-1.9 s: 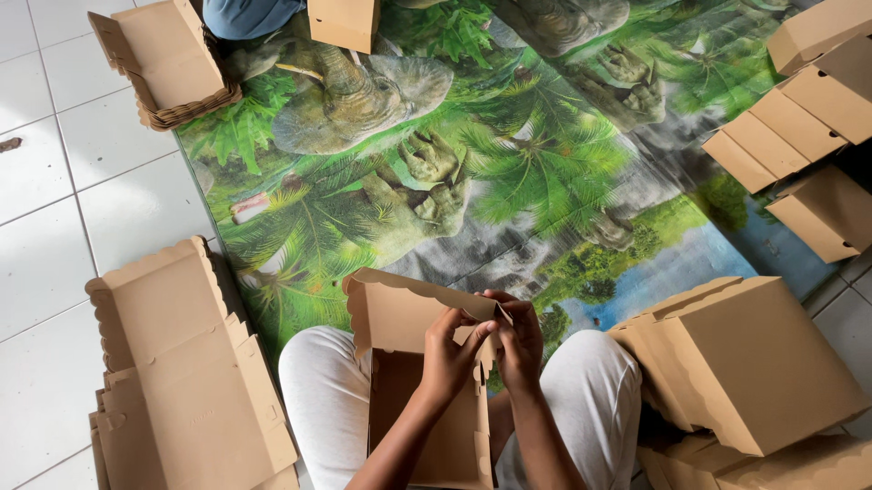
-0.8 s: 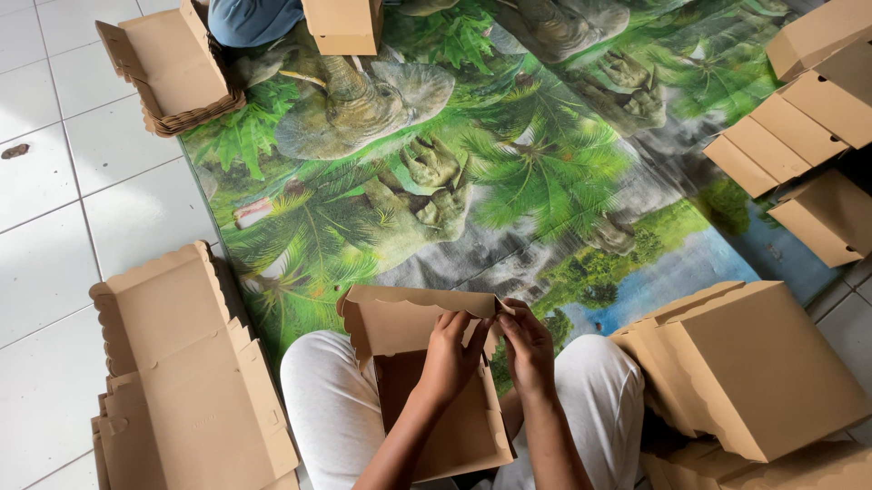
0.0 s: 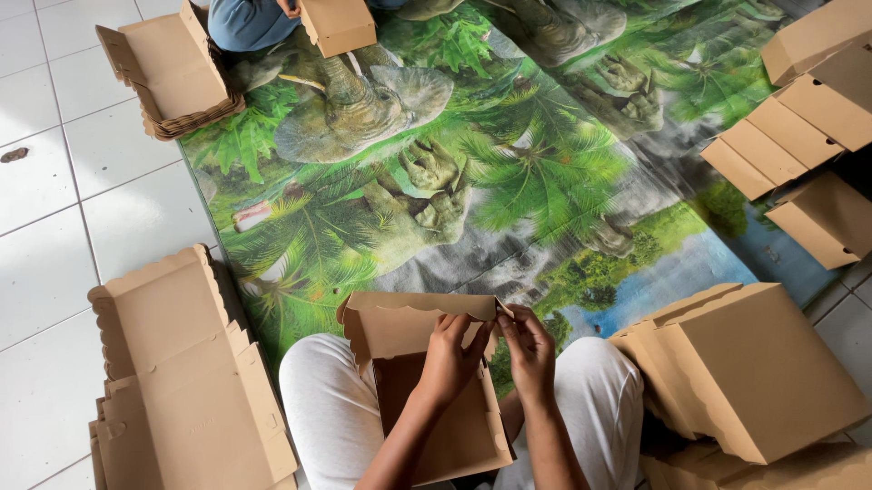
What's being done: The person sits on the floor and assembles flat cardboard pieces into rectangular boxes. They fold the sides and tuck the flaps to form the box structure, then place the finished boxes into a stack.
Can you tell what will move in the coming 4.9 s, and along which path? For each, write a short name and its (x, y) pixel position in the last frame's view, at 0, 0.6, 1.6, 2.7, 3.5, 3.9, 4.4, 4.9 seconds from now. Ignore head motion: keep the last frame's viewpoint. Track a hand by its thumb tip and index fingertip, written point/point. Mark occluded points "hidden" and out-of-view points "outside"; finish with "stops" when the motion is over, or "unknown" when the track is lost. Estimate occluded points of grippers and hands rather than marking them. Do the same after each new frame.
brown cardboard box with scalloped lid: (429, 381) (429, 382) (430, 382) (438, 382) (470, 371) (453, 375) (447, 377) (447, 379)
left hand: (489, 325)/(482, 323) (486, 325)/(483, 323) (485, 324)/(485, 311) (502, 324)/(500, 320) (418, 308)/(395, 281) (404, 314)/(413, 298) (395, 320)/(403, 314) (416, 328)/(415, 321)
right hand: (504, 319)/(498, 317) (504, 322)/(498, 315) (500, 331)/(513, 317) (509, 325)/(520, 311) (559, 295)/(555, 288) (443, 326)/(447, 317) (431, 330)/(435, 325) (429, 335)/(423, 338)

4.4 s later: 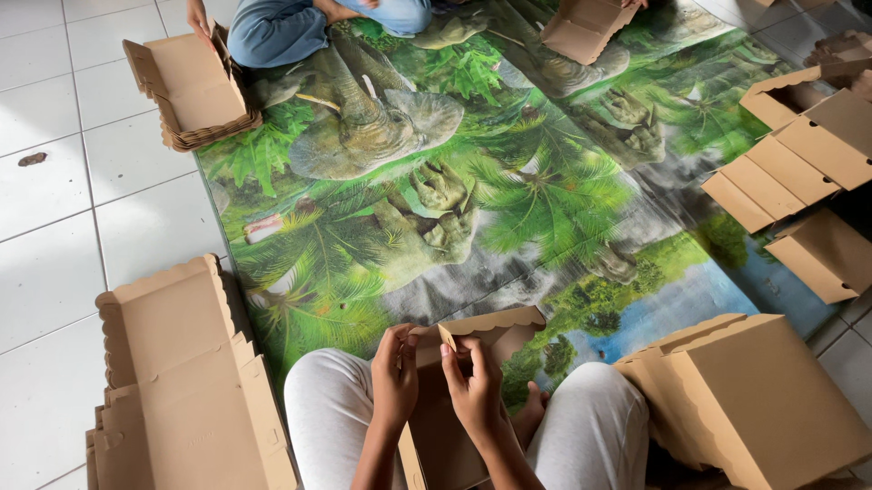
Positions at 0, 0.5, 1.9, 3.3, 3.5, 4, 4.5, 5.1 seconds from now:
left hand: (410, 338)/(418, 332) (431, 346)/(430, 340) (435, 358)/(435, 359) (436, 361)/(439, 359) (437, 361)/(436, 359) (439, 366)/(436, 361) (454, 373)/(439, 351) (452, 379)/(454, 330)
right hand: (447, 349)/(450, 345) (445, 354)/(438, 357) (447, 361)/(441, 354) (445, 366)/(443, 359) (443, 366)/(441, 358) (447, 366)/(443, 360) (447, 369)/(443, 365) (457, 380)/(464, 384)

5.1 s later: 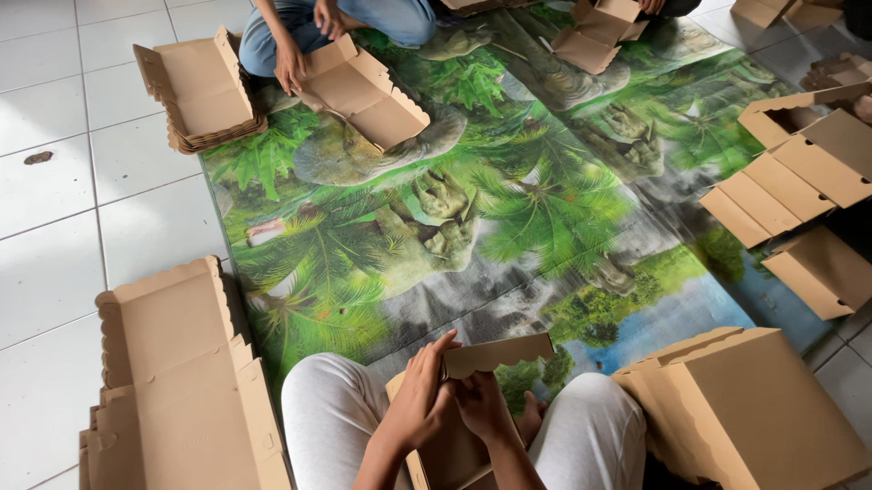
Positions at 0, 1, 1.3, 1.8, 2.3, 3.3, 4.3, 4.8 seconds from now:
brown cardboard box with scalloped lid: (461, 411) (469, 386) (479, 332) (472, 319) (470, 319) (469, 317) (464, 320) (470, 326)
left hand: (452, 385)/(455, 336) (425, 337)/(437, 296) (438, 277)/(451, 247) (423, 319)/(427, 292) (432, 330)/(418, 328) (436, 298)/(429, 298) (452, 274)/(445, 279) (446, 300)/(427, 298)
right hand: (456, 387)/(463, 391) (514, 341)/(534, 324) (553, 292)/(553, 274) (525, 330)/(528, 301) (508, 352)/(518, 339) (507, 320)/(507, 324) (498, 282)/(495, 278) (507, 348)/(505, 351)

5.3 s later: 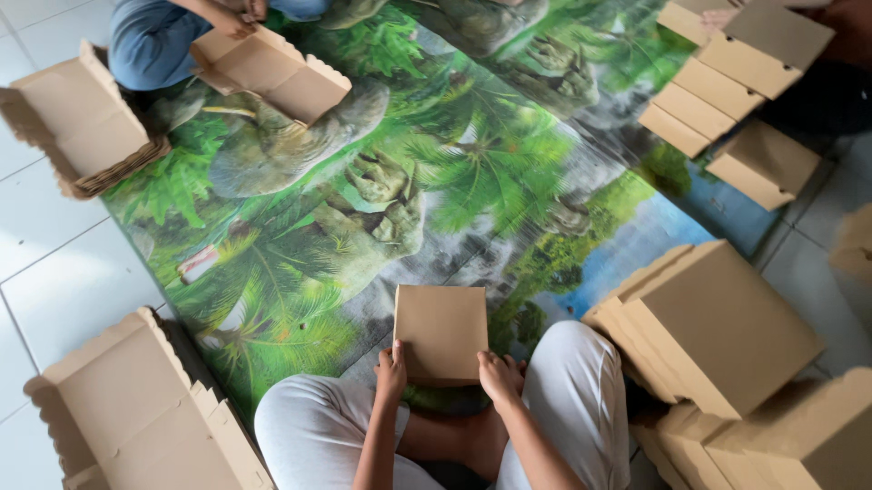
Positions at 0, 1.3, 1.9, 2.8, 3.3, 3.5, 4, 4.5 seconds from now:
brown cardboard box with scalloped lid: (441, 333) (749, 328) (761, 306) stops
flat scalloped cardboard box blank: (140, 422) (140, 422) (140, 422) (140, 422) (147, 481) (147, 481) (144, 467) outside
left hand: (396, 343)/(395, 350) (683, 305)/(654, 280) (437, 386)/(441, 365) outside/(238, 485) outside outside outside outside
right hand: (509, 358)/(491, 365) (710, 411)/(780, 430) (443, 411)/(434, 391) outside outside/(212, 481) outside/(210, 483) outside outside

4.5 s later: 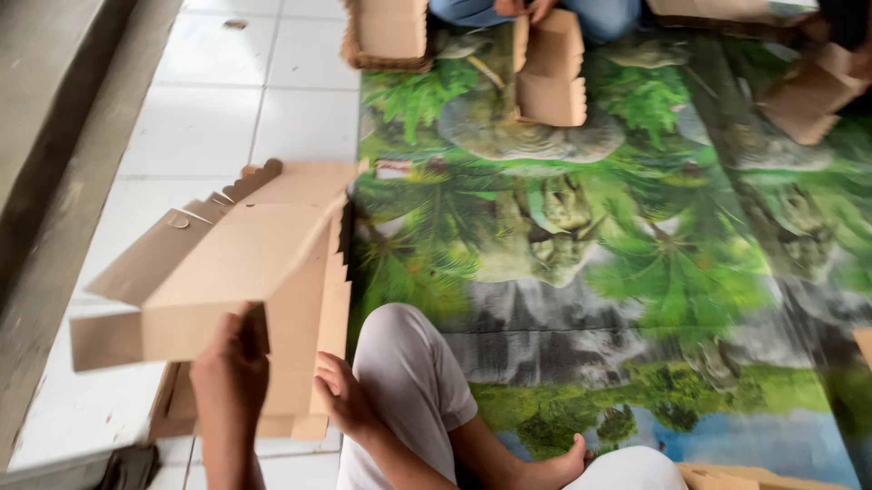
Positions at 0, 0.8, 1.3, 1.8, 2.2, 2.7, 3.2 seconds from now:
flat scalloped cardboard box blank: (232, 259) (617, 328) (615, 316) (616, 307) (604, 301) (602, 320) (602, 329)
left hand: (250, 329)/(252, 310) (551, 387)/(558, 341) (530, 355)/(536, 332) (545, 338)/(542, 305) (551, 321)/(546, 290) (542, 347)/(538, 319) (518, 394)/(515, 364)
right hand: (324, 378)/(321, 356) (605, 379)/(611, 373) (568, 379)/(579, 367) (568, 342)/(586, 346) (578, 328)/(601, 320) (568, 347)/(594, 339) (534, 382)/(564, 373)

